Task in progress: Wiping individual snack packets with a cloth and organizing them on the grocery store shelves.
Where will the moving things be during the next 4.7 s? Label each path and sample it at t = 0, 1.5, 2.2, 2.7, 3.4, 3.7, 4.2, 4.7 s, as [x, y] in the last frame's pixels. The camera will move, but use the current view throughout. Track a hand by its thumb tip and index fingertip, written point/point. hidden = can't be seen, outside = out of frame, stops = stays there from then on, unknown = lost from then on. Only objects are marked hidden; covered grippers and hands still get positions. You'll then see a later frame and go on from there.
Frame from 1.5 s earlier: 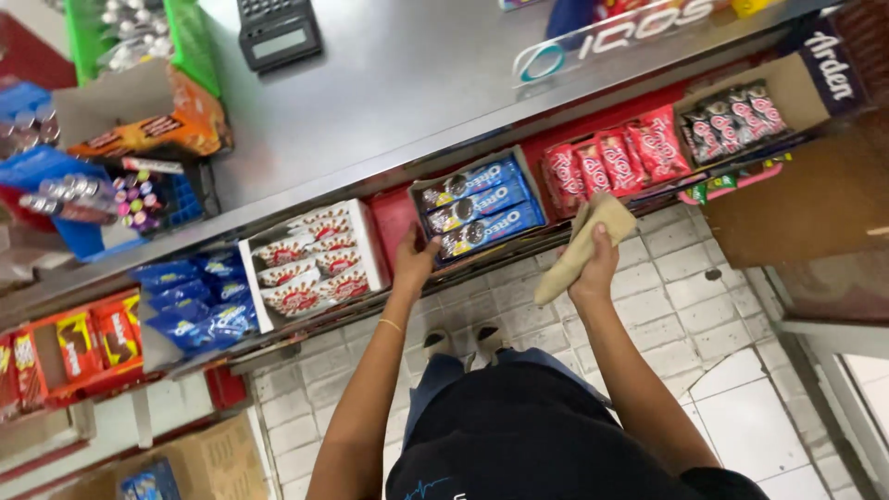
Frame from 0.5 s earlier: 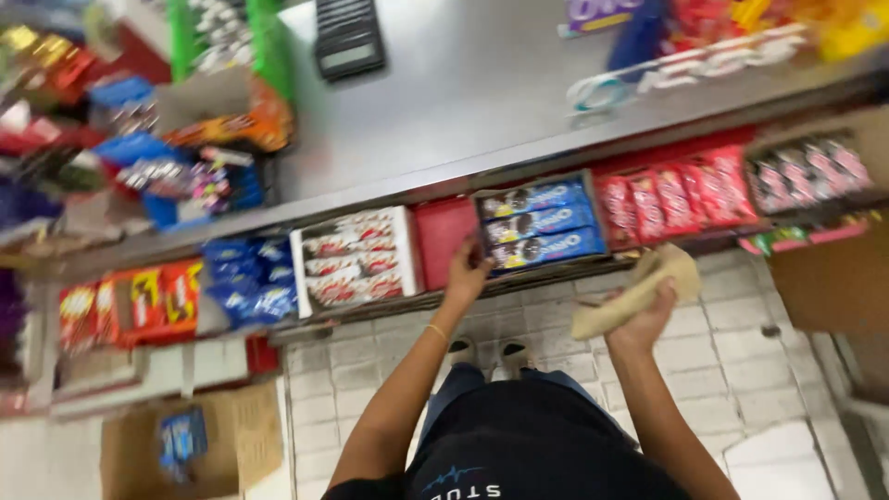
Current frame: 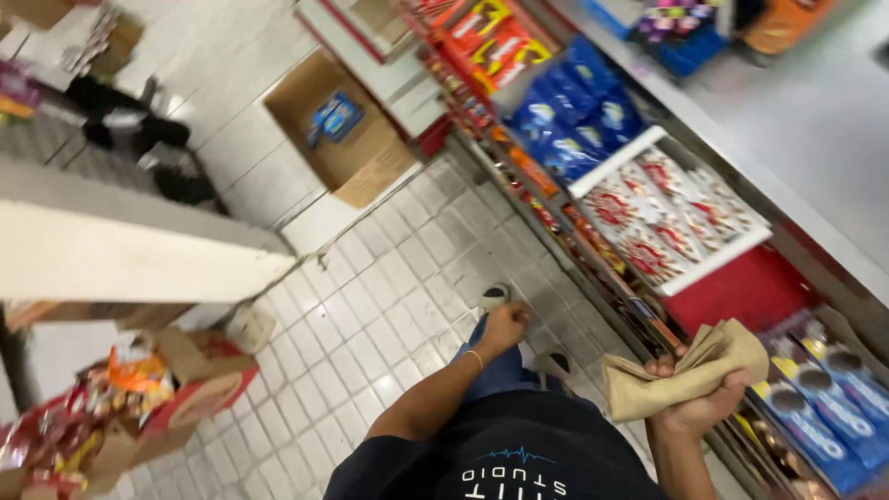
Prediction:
beige cloth: [688, 371] [344, 116] [359, 127] [356, 131] [361, 127] [360, 125] [393, 153] [363, 135]
blue Kalpa wafer packet: [314, 135] [314, 135] [314, 135] [314, 144] [316, 141] [336, 134] [322, 121] [322, 121]
left hand: [519, 320]/[529, 314] [296, 155]/[301, 158] [321, 156]/[326, 157] [316, 144]/[324, 146] [314, 142]/[320, 150] [339, 139]/[342, 148] [339, 196]/[341, 203] [327, 160]/[333, 169]
right hand: [747, 378]/[693, 347] [334, 114]/[346, 112] [353, 130]/[363, 127] [351, 133]/[359, 129] [356, 129]/[364, 124] [354, 128]/[362, 122] [388, 151]/[396, 148] [356, 132]/[365, 135]

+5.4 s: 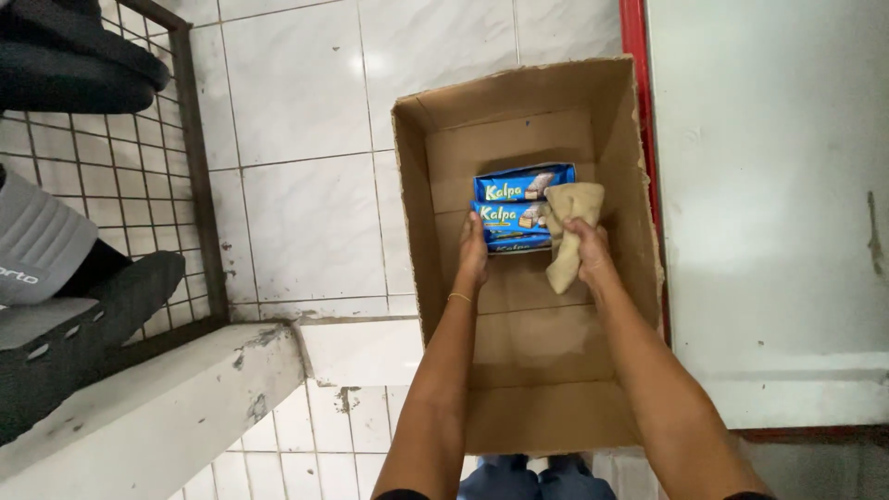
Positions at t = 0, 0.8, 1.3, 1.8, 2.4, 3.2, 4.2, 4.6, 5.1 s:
beige cloth: [571, 226] [551, 323] [549, 440] [517, 269] [514, 319] outside [686, 295] [702, 301] [694, 341]
large open cardboard box: [531, 257] [531, 257] [507, 260] [471, 103] [451, 13] stops
small blue Kalpa display tray: [524, 208] [515, 297] [468, 100] stops
blue Kalpa wafer packet: [511, 217] [511, 217] [511, 217] [511, 217] [511, 217] [511, 217] [511, 217] [476, 96] [555, 91]
left hand: [476, 202]/[474, 205] [470, 294]/[461, 295] [443, 408]/[412, 405] [406, 290]/[394, 273] [458, 484]/[464, 463] [133, 412]/[146, 411] [453, 55]/[454, 49] [469, 106]/[466, 89] [518, 85]/[527, 89]
right hand: [565, 222]/[569, 221] [546, 318]/[554, 319] [566, 429]/[560, 418] [528, 252]/[522, 249] [516, 309]/[507, 310] outside [698, 291]/[696, 280] [738, 290]/[723, 273] [730, 349]/[726, 329]

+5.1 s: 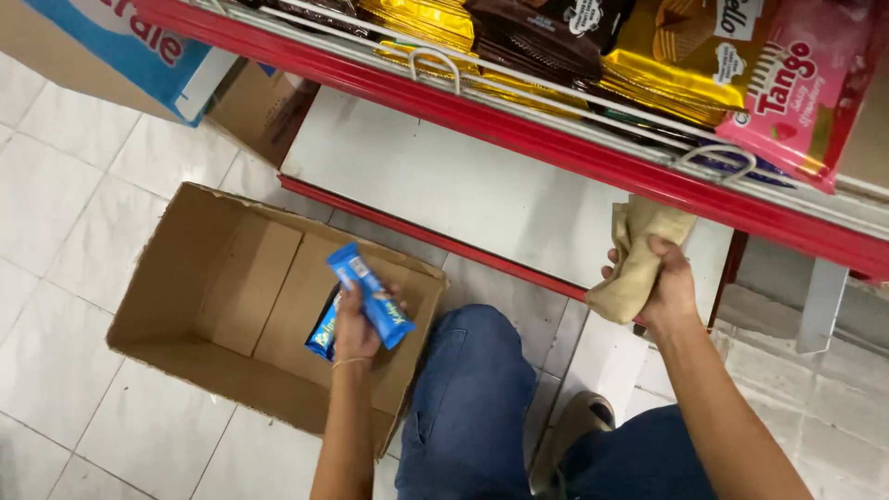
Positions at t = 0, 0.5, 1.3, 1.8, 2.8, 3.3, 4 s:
beige cloth: [636, 257] [554, 284] [586, 299] [582, 291] [585, 278] [681, 277] [699, 292]
blue Kalpa wafer packet: [369, 294] [546, 286] [564, 307] [571, 323] [553, 295] [556, 253] [595, 226]
left hand: [357, 281]/[365, 273] [506, 255]/[542, 281] [555, 272]/[571, 280] [552, 276]/[576, 282] [531, 280]/[537, 284] [564, 253]/[536, 234] [476, 229]/[475, 236]
right hand: [654, 238]/[637, 228] [553, 302]/[558, 281] [569, 289]/[579, 282] [567, 292]/[586, 278] [580, 294]/[585, 273] [708, 260]/[685, 260] [729, 274]/[704, 265]

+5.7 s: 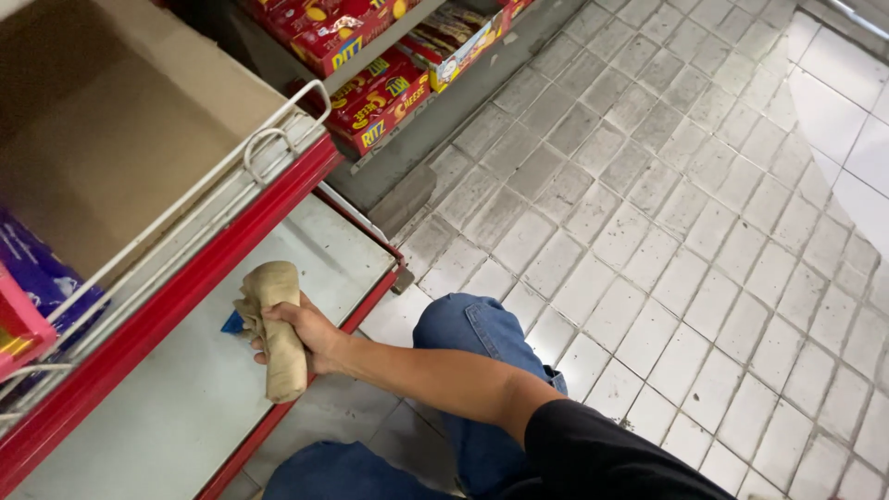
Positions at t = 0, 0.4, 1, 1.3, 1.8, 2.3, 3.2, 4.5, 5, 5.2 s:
beige cloth: [276, 326] [291, 317] [274, 420] outside [233, 423] [251, 438] [211, 427] [288, 335] [292, 326] [273, 353]
blue Kalpa wafer packet: hidden hidden [269, 469] [252, 459] [267, 494] [241, 475] [244, 482] [249, 370] [209, 409] [209, 409]
right hand: [265, 311]/[273, 288] [284, 302]/[273, 294] [292, 444]/[269, 420] outside [258, 437]/[229, 419] [274, 464]/[258, 444] [231, 453]/[211, 438] [247, 308]/[260, 306] [256, 306]/[263, 314] [238, 334]/[242, 336]

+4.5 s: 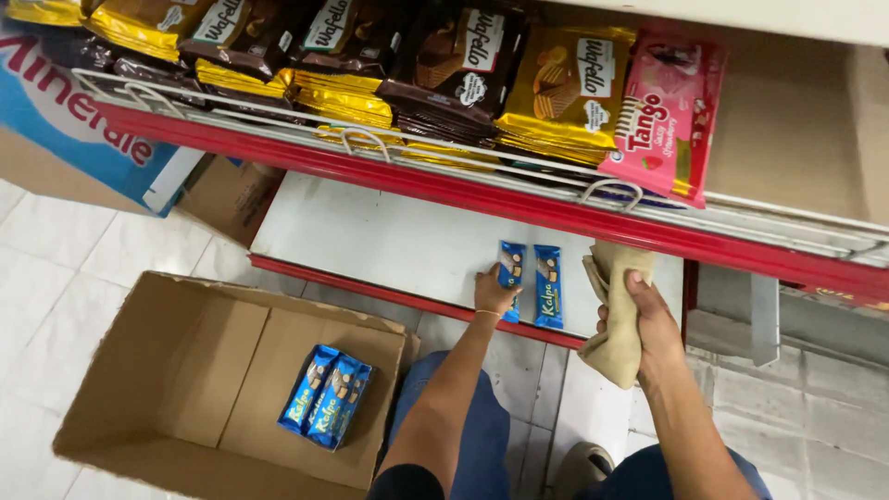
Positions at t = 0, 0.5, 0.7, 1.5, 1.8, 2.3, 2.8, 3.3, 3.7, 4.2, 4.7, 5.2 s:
beige cloth: [618, 312] [623, 312] [600, 309] [587, 307] [595, 316] [573, 321] [519, 347] [554, 308] [596, 287] [541, 345] [525, 360] [627, 301]
blue Kalpa wafer packet: hidden hidden hidden [320, 384] [342, 356] [539, 327] [574, 300] [558, 356] [582, 352] [589, 336] [590, 322] [516, 320]
left hand: [522, 286]/[499, 263] [340, 375]/[321, 373] [355, 414]/[330, 399] [335, 392]/[323, 401] [339, 363]/[329, 342] [475, 284]/[516, 286] [502, 281]/[539, 301] [516, 311]/[546, 328] [527, 324]/[556, 310] [509, 313]/[549, 322] [495, 314]/[540, 329] [493, 314]/[487, 308]
right hand: [631, 274]/[627, 279] [635, 279]/[613, 282] [613, 279]/[595, 278] [595, 293]/[590, 274] [605, 298]/[590, 274] [558, 347]/[558, 322] [525, 372]/[516, 345] [557, 336]/[549, 303] [585, 308]/[596, 278] [547, 367]/[538, 343] [540, 378]/[530, 354] [606, 297]/[618, 281]

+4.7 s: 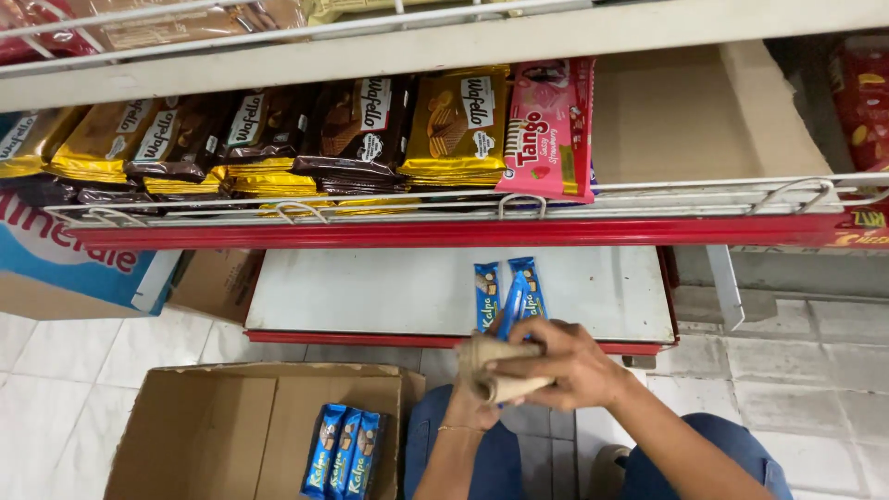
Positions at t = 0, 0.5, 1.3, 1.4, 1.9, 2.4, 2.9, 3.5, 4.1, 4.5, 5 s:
beige cloth: [497, 369] [588, 290] [611, 298] [614, 301] [597, 296] [586, 297] [579, 299] [582, 297] [562, 302] [477, 406] [526, 284]
blue Kalpa wafer packet: [508, 319] [480, 333] [454, 297] stops
blue Kalpa wafer packet: hidden hidden hidden hidden hidden hidden [348, 443] [313, 445] [465, 348] [485, 334] [492, 369]
left hand: [468, 332]/[515, 336] [479, 332]/[474, 327] [386, 364]/[389, 364] [357, 417]/[350, 416] [392, 457]/[381, 458] [371, 451]/[361, 453] [367, 448]/[351, 439] [334, 456]/[323, 462] [442, 339]/[474, 343] [457, 332]/[487, 352] [461, 352]/[503, 366]
right hand: [516, 384]/[499, 363] [569, 290]/[576, 274] [595, 286]/[600, 281] [605, 271]/[602, 269] [603, 256]/[592, 252] [590, 263]/[581, 260] [580, 266]/[571, 269] [593, 264]/[573, 265] [554, 306]/[563, 270] [495, 429]/[477, 401] [527, 316]/[527, 291]

